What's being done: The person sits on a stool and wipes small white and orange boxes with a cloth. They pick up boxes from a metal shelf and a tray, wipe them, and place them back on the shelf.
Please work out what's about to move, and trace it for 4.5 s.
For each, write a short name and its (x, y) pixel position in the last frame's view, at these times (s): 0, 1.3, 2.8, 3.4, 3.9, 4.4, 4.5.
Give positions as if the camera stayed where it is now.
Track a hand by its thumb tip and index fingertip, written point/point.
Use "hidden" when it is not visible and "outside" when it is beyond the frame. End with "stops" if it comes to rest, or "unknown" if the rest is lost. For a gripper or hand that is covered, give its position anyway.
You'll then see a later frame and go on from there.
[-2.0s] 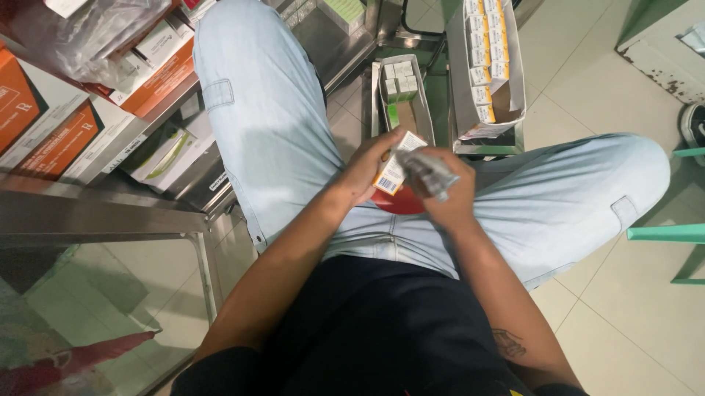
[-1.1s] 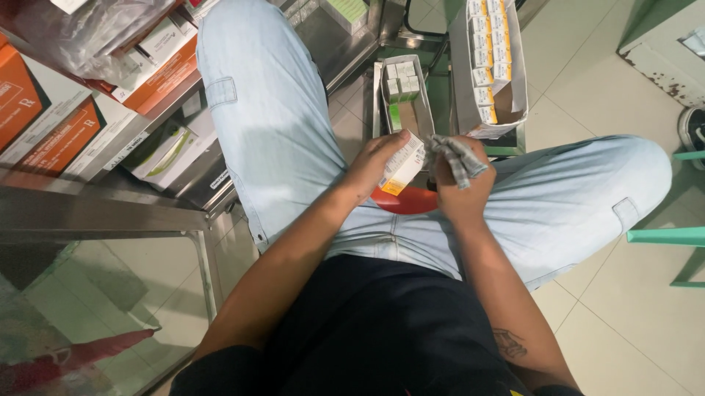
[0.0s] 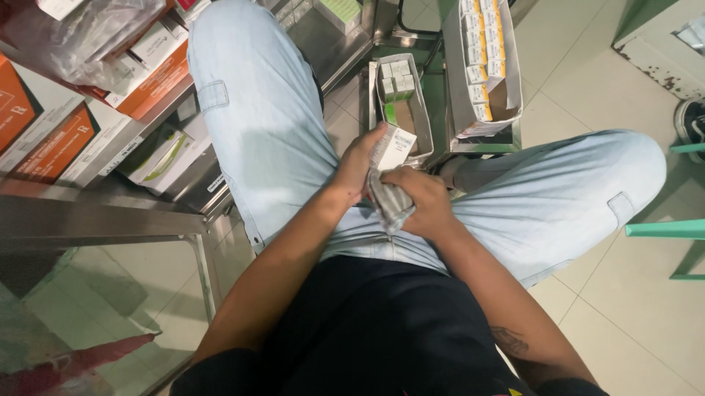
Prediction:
gray checked cloth: (390, 200) (429, 169) (399, 188) (398, 190) (398, 187) (426, 167) (409, 178)
right hand: (373, 199)/(381, 179) (413, 162)/(418, 150) (380, 185)/(383, 158) (379, 187)/(382, 157) (380, 184)/(385, 153) (407, 162)/(415, 147) (391, 177)/(398, 158)

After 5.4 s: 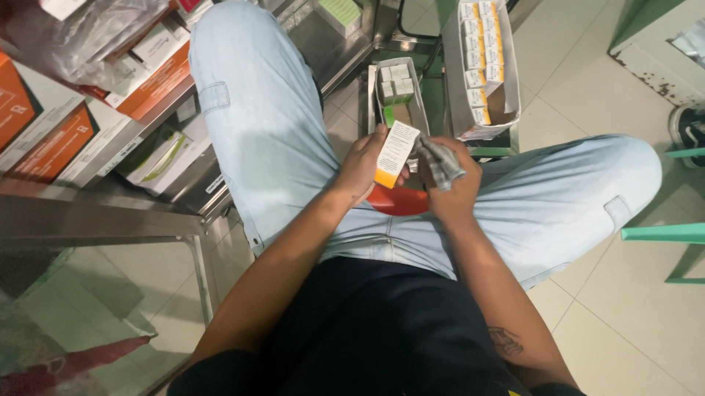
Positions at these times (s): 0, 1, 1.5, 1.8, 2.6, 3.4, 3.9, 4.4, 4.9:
gray checked cloth: (441, 163) (428, 168) (437, 165) (422, 178) (417, 179) (420, 179) (409, 188) (408, 187) (405, 180)
small white and orange box: (395, 154) (393, 153) (397, 158) (392, 149) (379, 138) (379, 139) (380, 137) (377, 139) (373, 141)
left hand: (383, 125)/(405, 149) (386, 132)/(398, 147) (391, 135)/(398, 146) (384, 128)/(390, 130) (381, 119)/(369, 127) (378, 119)/(369, 126) (376, 119)/(368, 126) (375, 122)/(368, 124) (376, 122)/(369, 119)
right hand: (421, 157)/(426, 145) (409, 166)/(419, 151) (420, 158)/(424, 146) (405, 173)/(411, 158) (400, 173)/(408, 156) (396, 176)/(404, 155) (389, 181)/(392, 167) (393, 179)/(393, 166) (404, 178)/(430, 165)

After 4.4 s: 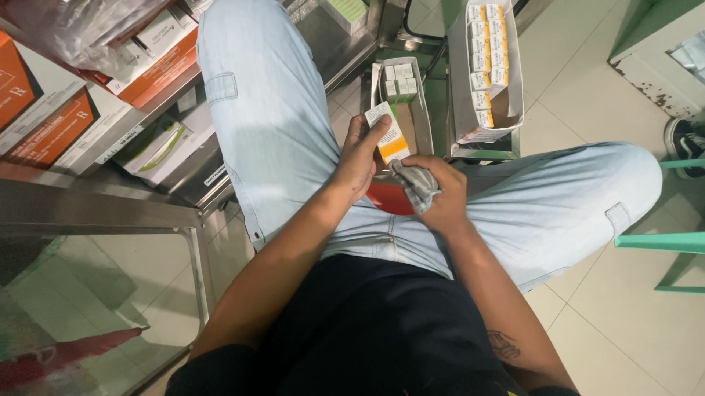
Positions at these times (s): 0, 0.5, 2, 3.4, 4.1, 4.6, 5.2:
gray checked cloth: (416, 185) (414, 178) (479, 149) (448, 157) (467, 148) (452, 155) (455, 151)
small white and orange box: (388, 134) (383, 136) (411, 144) (409, 153) (419, 144) stops
left hand: (387, 117)/(380, 119) (389, 117)/(381, 114) (412, 160)/(412, 127) (403, 168)/(416, 136) (422, 165)/(426, 117) (414, 162)/(422, 121) (409, 158)/(423, 124)
right hand: (402, 176)/(403, 163) (413, 176)/(440, 164) (444, 146)/(462, 132) (428, 154)/(437, 141) (447, 142)/(454, 133) (434, 147)/(441, 137) (436, 154)/(440, 142)

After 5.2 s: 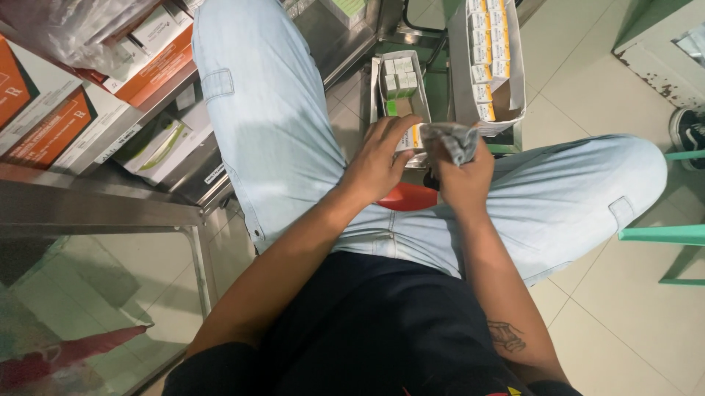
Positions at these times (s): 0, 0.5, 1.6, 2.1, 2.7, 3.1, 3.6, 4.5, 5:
gray checked cloth: (453, 144) (457, 141) (434, 152) (434, 161) (483, 137) (434, 166) (447, 155) (453, 149) (428, 167)
small white and orange box: (411, 139) (413, 139) (393, 135) (396, 134) (406, 145) (401, 140) (398, 141) (397, 147) (388, 142)
left hand: (407, 152)/(420, 118) (409, 154)/(420, 120) (389, 123)/(389, 97) (397, 117)/(401, 115) (406, 128)/(415, 127) (398, 120)/(408, 122) (409, 134)/(408, 127) (389, 121)/(401, 127) (394, 122)/(392, 120)
right hand: (434, 147)/(438, 135) (438, 142)/(441, 134) (413, 160)/(418, 143) (420, 159)/(422, 147) (458, 133)/(472, 126) (414, 164)/(420, 149) (430, 157)/(436, 143) (436, 156)/(438, 139) (416, 172)/(420, 152)

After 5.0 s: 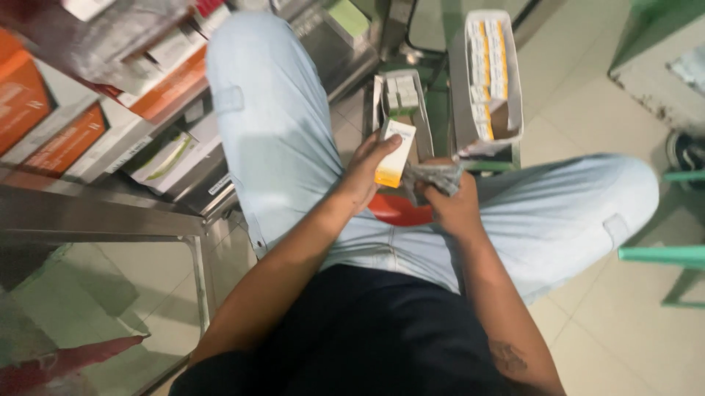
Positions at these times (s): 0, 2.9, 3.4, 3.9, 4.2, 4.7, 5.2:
gray checked cloth: (434, 179) hidden hidden hidden (450, 170) (437, 195) (451, 195)
small white and orange box: (394, 154) outside outside outside hidden hidden hidden
small white and orange box: (484, 131) (484, 131) (484, 131) (484, 131) (484, 131) (484, 131) (482, 150)
left hand: (401, 136)/(399, 132) outside outside outside (454, 131)/(422, 129) (530, 224)/(512, 226) (521, 167)/(508, 162)

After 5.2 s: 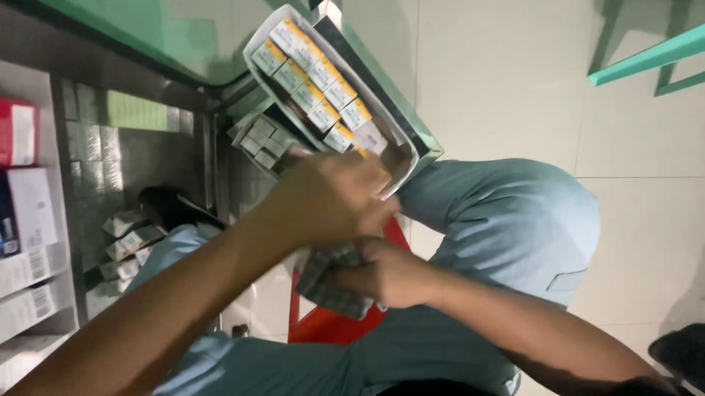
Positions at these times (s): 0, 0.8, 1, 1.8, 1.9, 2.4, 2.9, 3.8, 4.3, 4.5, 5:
gray checked cloth: (333, 282) (326, 237) (326, 237) (315, 241) (317, 247) (305, 254) (314, 391) (319, 390) (346, 311) (309, 347) (324, 321)
small white and orange box: (369, 170) (384, 154) (387, 151) (347, 134) (322, 146) (265, 283) (306, 281) (297, 301) (304, 314) (299, 306) (306, 321)
left hand: (385, 208)/(370, 202) (405, 154)/(384, 136) (394, 158)/(383, 128) (367, 150)/(358, 118) (330, 155)/(325, 135) (230, 275)/(243, 245) (269, 270)/(302, 236) (255, 291)/(295, 253) (259, 294)/(305, 258) (262, 290)/(297, 249) (270, 310)/(296, 256)
right hand: (343, 275)/(328, 275) (317, 248)/(333, 254) (319, 245)/(333, 251) (317, 258)/(335, 257) (322, 259)/(332, 263) (307, 271)/(295, 250) outside/(293, 370) outside/(298, 365) (329, 311)/(328, 298) (308, 351)/(296, 336) (319, 322)/(308, 316)

